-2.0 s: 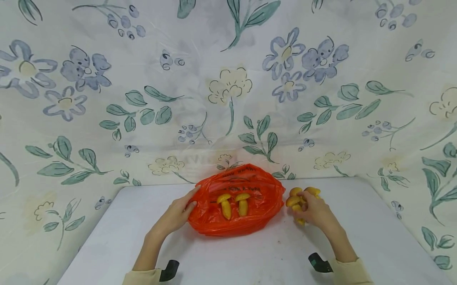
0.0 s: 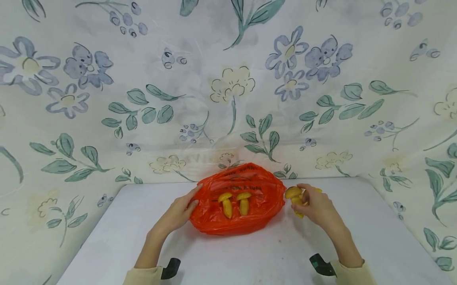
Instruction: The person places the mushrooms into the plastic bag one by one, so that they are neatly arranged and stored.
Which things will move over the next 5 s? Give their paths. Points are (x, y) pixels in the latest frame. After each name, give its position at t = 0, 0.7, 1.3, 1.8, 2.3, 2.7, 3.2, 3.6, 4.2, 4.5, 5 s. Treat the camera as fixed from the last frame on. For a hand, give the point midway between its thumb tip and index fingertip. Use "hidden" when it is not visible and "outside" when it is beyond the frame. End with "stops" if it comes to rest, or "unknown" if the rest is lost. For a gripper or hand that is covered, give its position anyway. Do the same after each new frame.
yellow toy mushroom: (296, 199) (289, 195) (276, 186) (263, 183) (258, 188) (258, 194) (258, 196) (259, 198) stops
right hand: (282, 196) (276, 191) (263, 182) (250, 179) (245, 184) (245, 189) (246, 192) (247, 193) (248, 196) (248, 194) (251, 187)

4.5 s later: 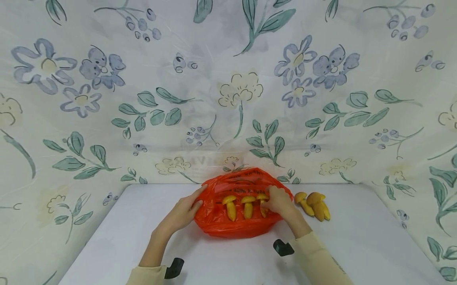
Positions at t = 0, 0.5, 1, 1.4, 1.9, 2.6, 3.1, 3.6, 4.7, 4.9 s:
right hand: (252, 197) (256, 191) (266, 193) (277, 196) (289, 198) (300, 198) stops

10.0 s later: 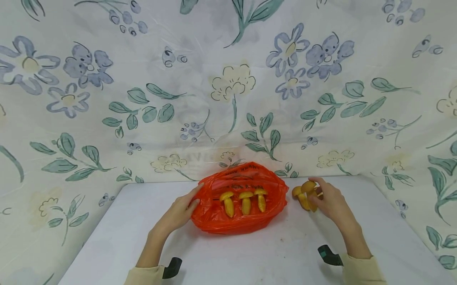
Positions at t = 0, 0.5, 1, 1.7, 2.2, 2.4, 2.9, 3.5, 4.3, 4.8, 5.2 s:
brownish-yellow toy mushroom: (311, 195) (306, 195) (302, 194) (295, 194) (284, 189) (276, 189) (256, 194) (242, 196) (236, 199) (236, 203) (236, 204)
right hand: (296, 188) (291, 187) (288, 187) (280, 187) (269, 181) (260, 182) (240, 185) (228, 188) (223, 192) (225, 192) (230, 190)

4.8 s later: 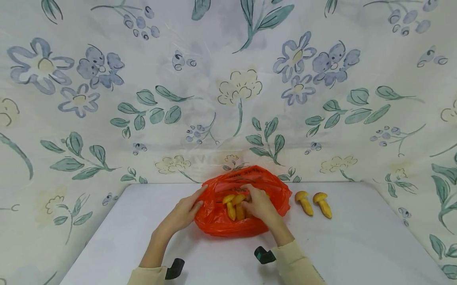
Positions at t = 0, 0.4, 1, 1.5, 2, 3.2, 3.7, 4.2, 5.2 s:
right hand: (229, 195) (234, 193) (247, 197) (265, 199) (285, 197) (309, 199) stops

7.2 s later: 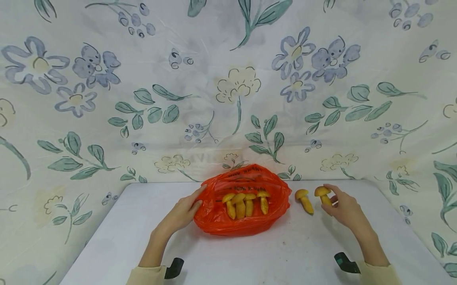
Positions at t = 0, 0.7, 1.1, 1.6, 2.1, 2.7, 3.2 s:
yellow toy mushroom: (325, 198) (317, 197) (310, 197) (298, 191) (278, 187) (250, 194) (236, 200)
right hand: (310, 196) (301, 194) (295, 195) (282, 188) (264, 183) (235, 190) (222, 195)

